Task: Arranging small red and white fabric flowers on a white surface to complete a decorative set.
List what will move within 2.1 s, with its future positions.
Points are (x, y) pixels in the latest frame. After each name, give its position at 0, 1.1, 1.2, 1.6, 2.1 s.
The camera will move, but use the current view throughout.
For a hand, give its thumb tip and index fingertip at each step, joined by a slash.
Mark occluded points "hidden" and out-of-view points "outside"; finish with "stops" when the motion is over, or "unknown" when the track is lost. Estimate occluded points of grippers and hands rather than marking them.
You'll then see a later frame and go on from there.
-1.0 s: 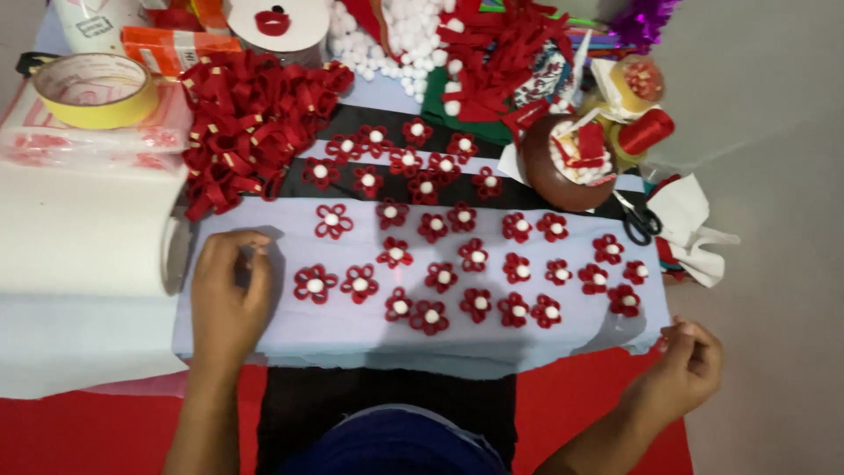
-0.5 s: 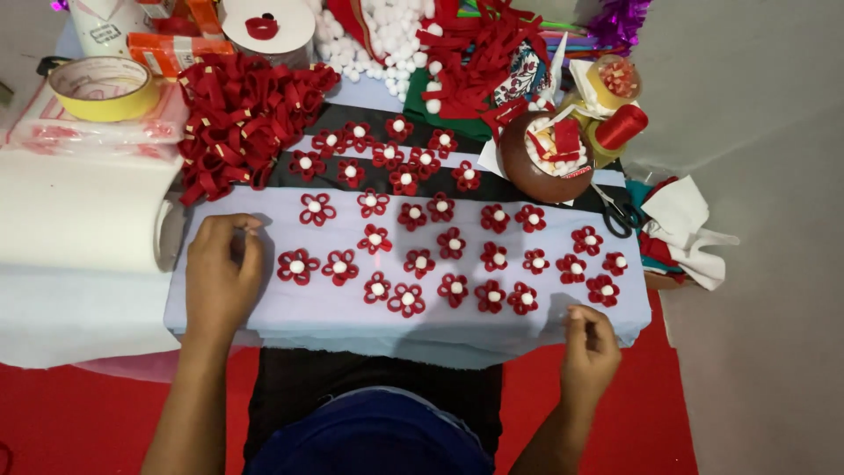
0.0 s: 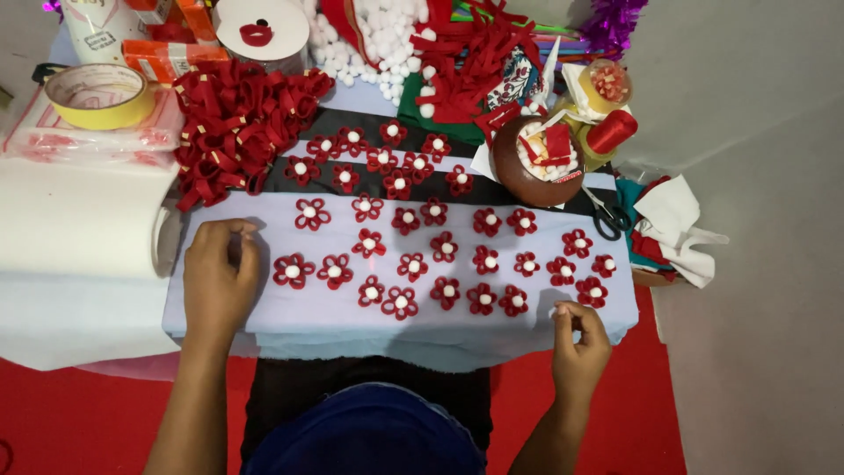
small red fabric piece: hidden hidden hidden (515, 89) (474, 192)
right hand: (565, 309)/(558, 307) (489, 123)/(504, 119) (495, 117)/(500, 114) (505, 94)/(508, 98) (485, 185)/(479, 181)

